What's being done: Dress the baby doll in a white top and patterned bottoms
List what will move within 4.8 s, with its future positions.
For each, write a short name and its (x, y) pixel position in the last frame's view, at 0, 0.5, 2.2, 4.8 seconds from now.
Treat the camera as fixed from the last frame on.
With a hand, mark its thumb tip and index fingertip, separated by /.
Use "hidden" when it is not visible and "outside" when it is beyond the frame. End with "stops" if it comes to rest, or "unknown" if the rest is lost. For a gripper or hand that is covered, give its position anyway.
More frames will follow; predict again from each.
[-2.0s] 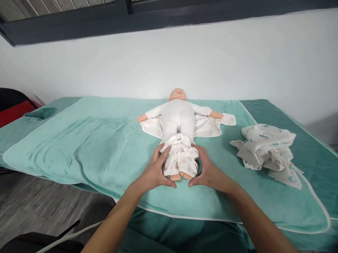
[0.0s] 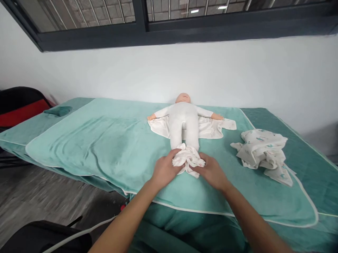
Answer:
baby doll: (184, 119) (184, 119) (184, 119) (136, 112)
white baby pants with faint green print: (187, 159) (191, 181) (184, 158) (157, 151)
left hand: (183, 163)/(180, 151) (183, 183)/(187, 170) (185, 104)/(178, 108) (123, 112)/(124, 113)
right hand: (190, 164)/(192, 162) (194, 176)/(199, 177) (189, 134)/(191, 133) (155, 96)/(158, 100)

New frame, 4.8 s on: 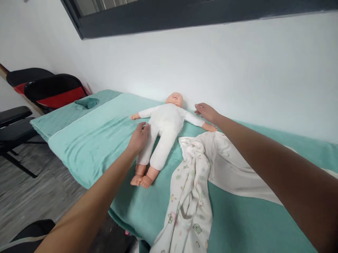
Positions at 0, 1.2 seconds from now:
baby doll: (166, 125) (194, 164)
white baby pants with faint green print: (187, 200) (235, 209)
plain white baby shirt: (238, 169) (250, 218)
left hand: (149, 123)/(150, 123) (247, 206)/(244, 185)
right hand: (195, 104)/(196, 110) outside/(245, 231)

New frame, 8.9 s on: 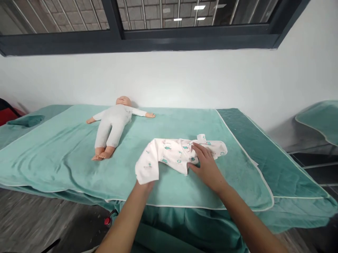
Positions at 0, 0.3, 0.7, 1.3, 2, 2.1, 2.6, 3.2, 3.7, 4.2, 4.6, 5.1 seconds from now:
white baby top with teal print: (169, 155) (155, 146) (169, 150) (169, 150) (166, 124) (170, 124) (178, 148) (175, 151) (173, 137) (173, 138) (173, 138) (174, 136)
baby bottoms with teal pattern: (214, 148) (202, 145) (233, 139) (234, 149) (235, 158) stops
left hand: (148, 152)/(154, 149) (135, 135)/(139, 133) (147, 145)/(145, 136) (159, 140)/(160, 139) (127, 112)/(135, 102) (122, 110)/(129, 100) (140, 123)/(144, 119) (165, 134)/(165, 128) (164, 122)/(159, 116) (168, 122)/(163, 118) (169, 125)/(163, 120) (167, 134)/(165, 126)
right hand: (190, 162)/(189, 147) (212, 146)/(211, 143) (234, 141)/(234, 137) unknown

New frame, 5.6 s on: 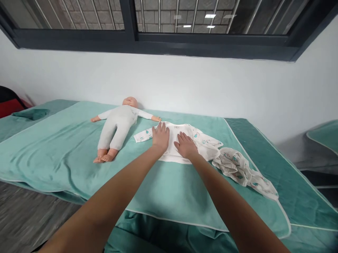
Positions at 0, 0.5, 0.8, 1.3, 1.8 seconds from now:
white baby top with teal print: (176, 143) (176, 143) (183, 143) stops
left hand: (165, 135)/(168, 129) (147, 137)/(149, 134) (146, 137)/(145, 128) (147, 136)/(145, 126) (138, 134)/(135, 125)
right hand: (176, 141)/(178, 134) (175, 137)/(175, 134) (163, 131)/(161, 130) (158, 130)/(159, 127) (159, 128)/(157, 128)

